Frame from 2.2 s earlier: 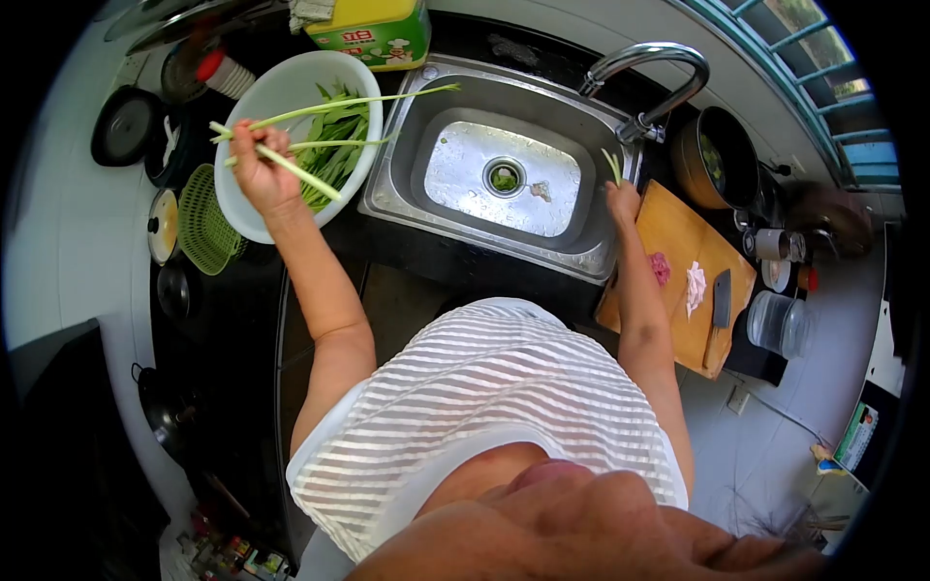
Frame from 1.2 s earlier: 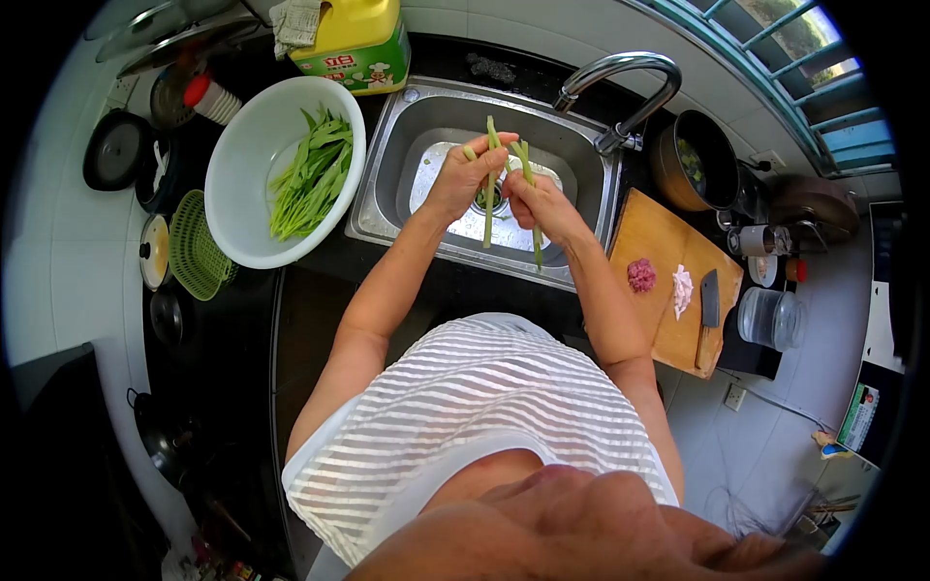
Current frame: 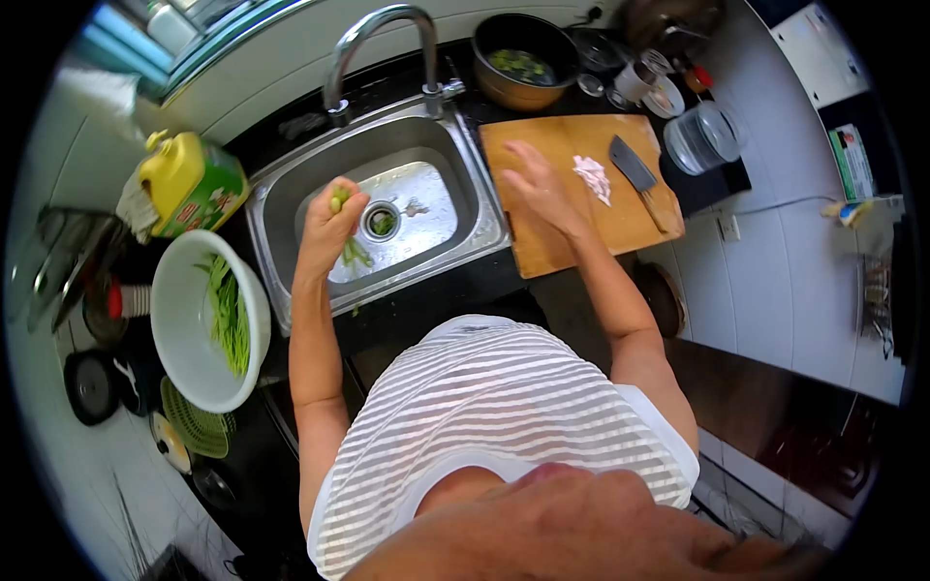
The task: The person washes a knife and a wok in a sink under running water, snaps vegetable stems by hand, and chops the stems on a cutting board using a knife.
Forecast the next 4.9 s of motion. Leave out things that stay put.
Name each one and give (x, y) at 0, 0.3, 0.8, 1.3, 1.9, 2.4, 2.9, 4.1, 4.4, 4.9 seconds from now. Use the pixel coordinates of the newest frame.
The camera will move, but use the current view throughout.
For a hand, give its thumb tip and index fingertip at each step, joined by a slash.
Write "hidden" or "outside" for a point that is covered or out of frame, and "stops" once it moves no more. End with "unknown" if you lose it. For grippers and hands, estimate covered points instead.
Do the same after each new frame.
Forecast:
bunch of green vegetable stems: (343, 215) (485, 165) (598, 152) (630, 157) (615, 153) (621, 153) (626, 151) (648, 152) (638, 153) (633, 152)
cleaver with wooden handle: (638, 174) (638, 174) (686, 203) (688, 207) (638, 172) (622, 150) (607, 152) (685, 196) (667, 166) (666, 166)
left hand: (364, 195)/(360, 202) (510, 171)/(488, 167) (646, 168)/(641, 159) (613, 160)/(618, 131) (586, 151)/(589, 137) (579, 148)/(575, 145) (579, 150)/(576, 143) (644, 155)/(653, 126) (629, 165)/(638, 145) (623, 163)/(631, 145)
right hand: (508, 172)/(510, 145) (651, 201)/(656, 188) (686, 227)/(686, 226) (692, 234)/(689, 231) (651, 194)/(648, 186) (640, 174)/(642, 167) (629, 173)/(636, 170) (692, 217)/(689, 214) (674, 184)/(675, 182) (676, 183)/(672, 181)

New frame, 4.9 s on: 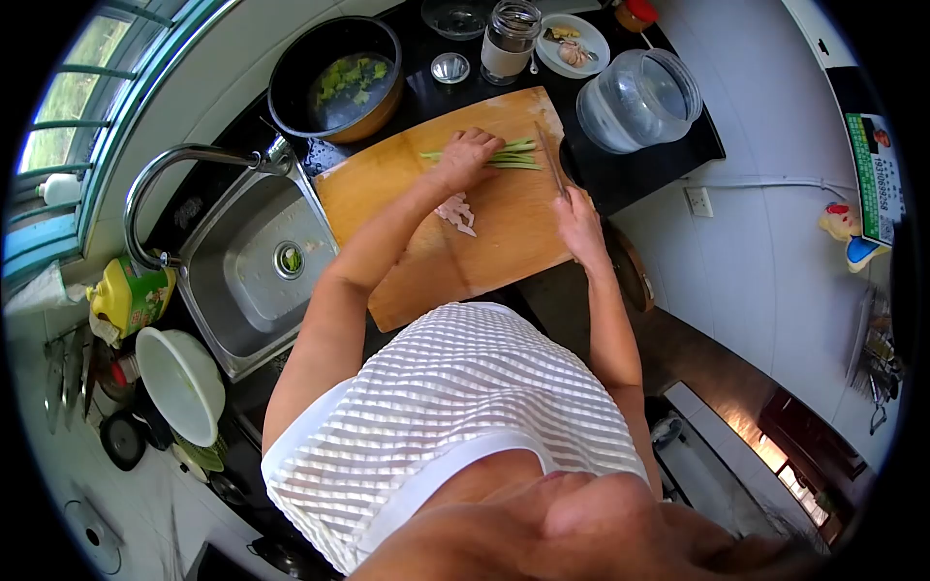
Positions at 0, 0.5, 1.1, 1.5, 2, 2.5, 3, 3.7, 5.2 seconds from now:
bunch of green vegetable stems: (506, 154) (512, 157) (503, 156) (507, 154) (510, 154) (513, 158) (532, 162) (522, 162) (522, 160)
cleaver with wooden handle: (554, 167) (535, 167) (531, 170) (498, 169) (491, 164) (573, 181) (551, 163) (529, 172) (520, 166)
left hand: (492, 173)/(502, 145) (500, 171)/(505, 155) (471, 161)/(473, 141) (475, 173)/(477, 163) (468, 166)/(471, 161) (521, 113)/(521, 107) (517, 178)/(531, 153) (507, 179)/(516, 165) (508, 171)/(511, 167)
right hand: (560, 199)/(561, 190) (543, 203)/(549, 194) (542, 208)/(543, 200) (511, 201)/(514, 208) (506, 193)/(514, 203) (578, 209)/(570, 217) (555, 192)/(555, 195) (536, 211)/(544, 207) (526, 201)/(537, 211)

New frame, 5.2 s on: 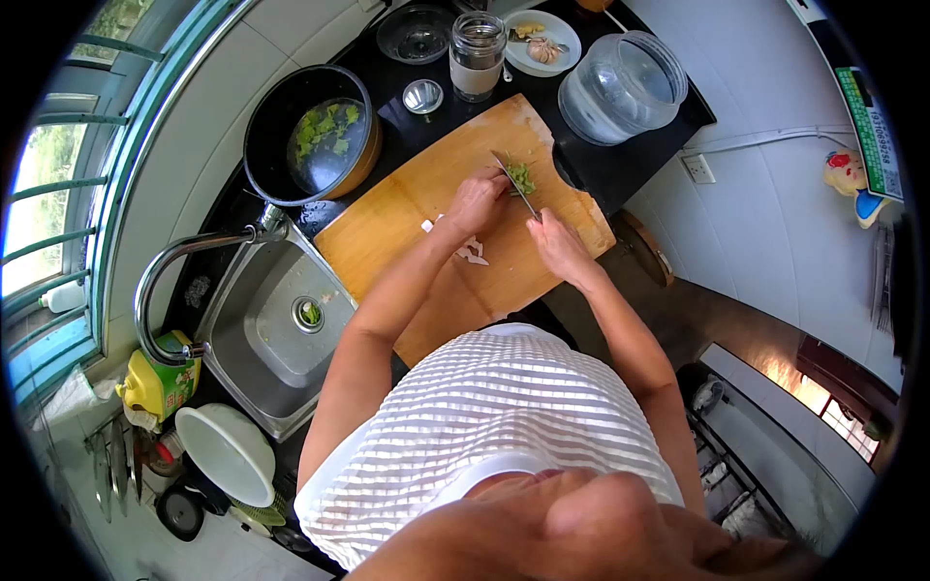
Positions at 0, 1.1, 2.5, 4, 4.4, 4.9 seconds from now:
cleaver with wooden handle: (517, 187) (512, 195) (509, 193) (499, 194) (505, 198) (517, 190)
left hand: (505, 193)/(507, 188) (495, 204)/(503, 190) (489, 213)/(490, 203) (488, 205)/(487, 204) (490, 208)/(491, 203) (489, 207)/(487, 194)

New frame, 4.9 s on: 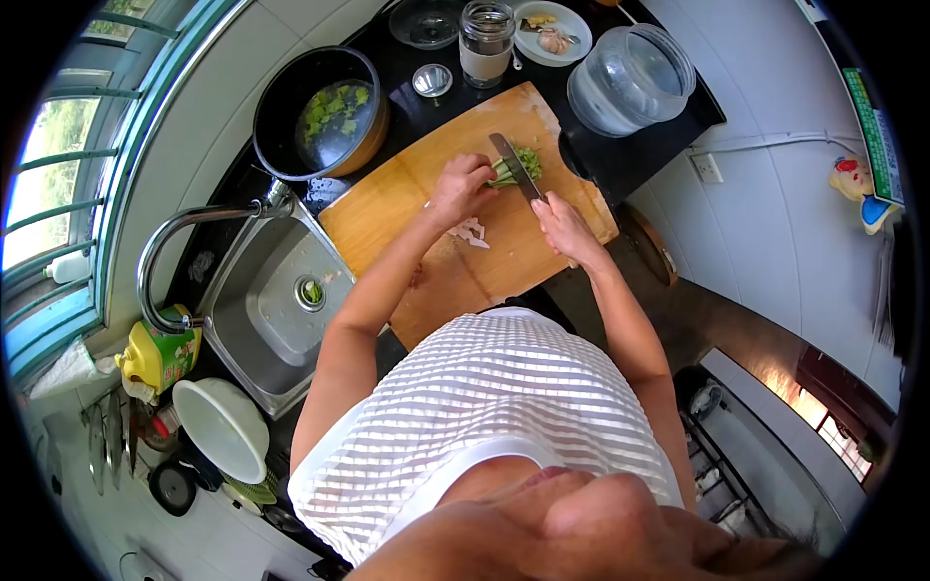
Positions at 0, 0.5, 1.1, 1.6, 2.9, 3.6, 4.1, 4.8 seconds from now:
cleaver with wooden handle: (520, 174) (516, 184) (512, 179) (508, 174) (510, 182) (504, 181) (508, 186) (507, 188)
right hand: (536, 202)/(544, 215) (524, 211)/(539, 216) (523, 213)/(535, 220) (523, 204)/(533, 214) (527, 212)/(538, 225) stops

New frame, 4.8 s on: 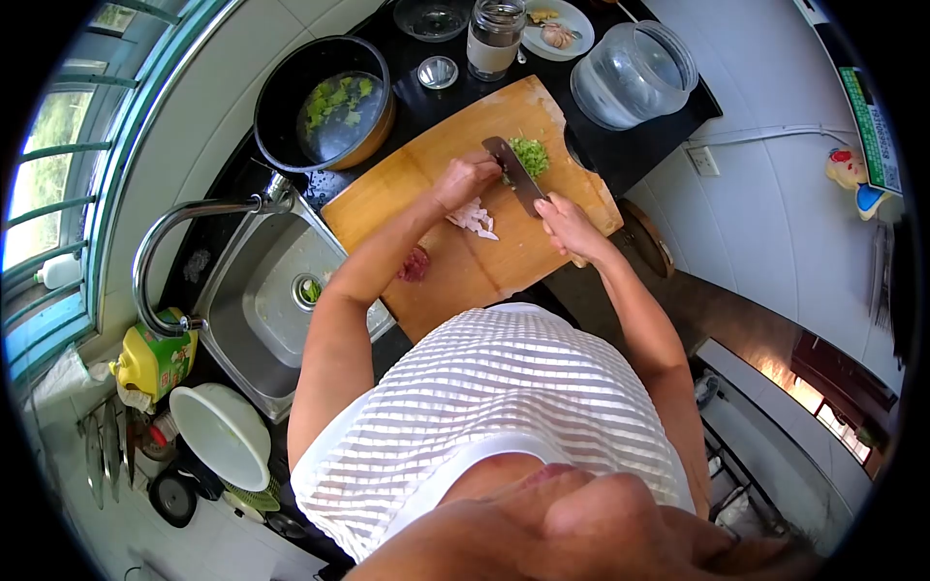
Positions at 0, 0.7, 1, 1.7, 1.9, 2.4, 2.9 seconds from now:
cleaver with wooden handle: (519, 179) (520, 179) (512, 176) (563, 174) (562, 180) (573, 194) (571, 197)
left hand: (493, 178)/(496, 173) (487, 177)/(490, 170) (487, 177)/(489, 173) (514, 172)/(517, 150) (549, 235)/(554, 190) (534, 199)/(530, 153) (522, 196)/(520, 149)
right hand: (540, 203)/(548, 219) (543, 204)/(549, 220) (534, 199)/(542, 210) (583, 193)/(575, 210) (587, 198)/(573, 213) (601, 210)/(591, 232) (598, 212)/(592, 234)

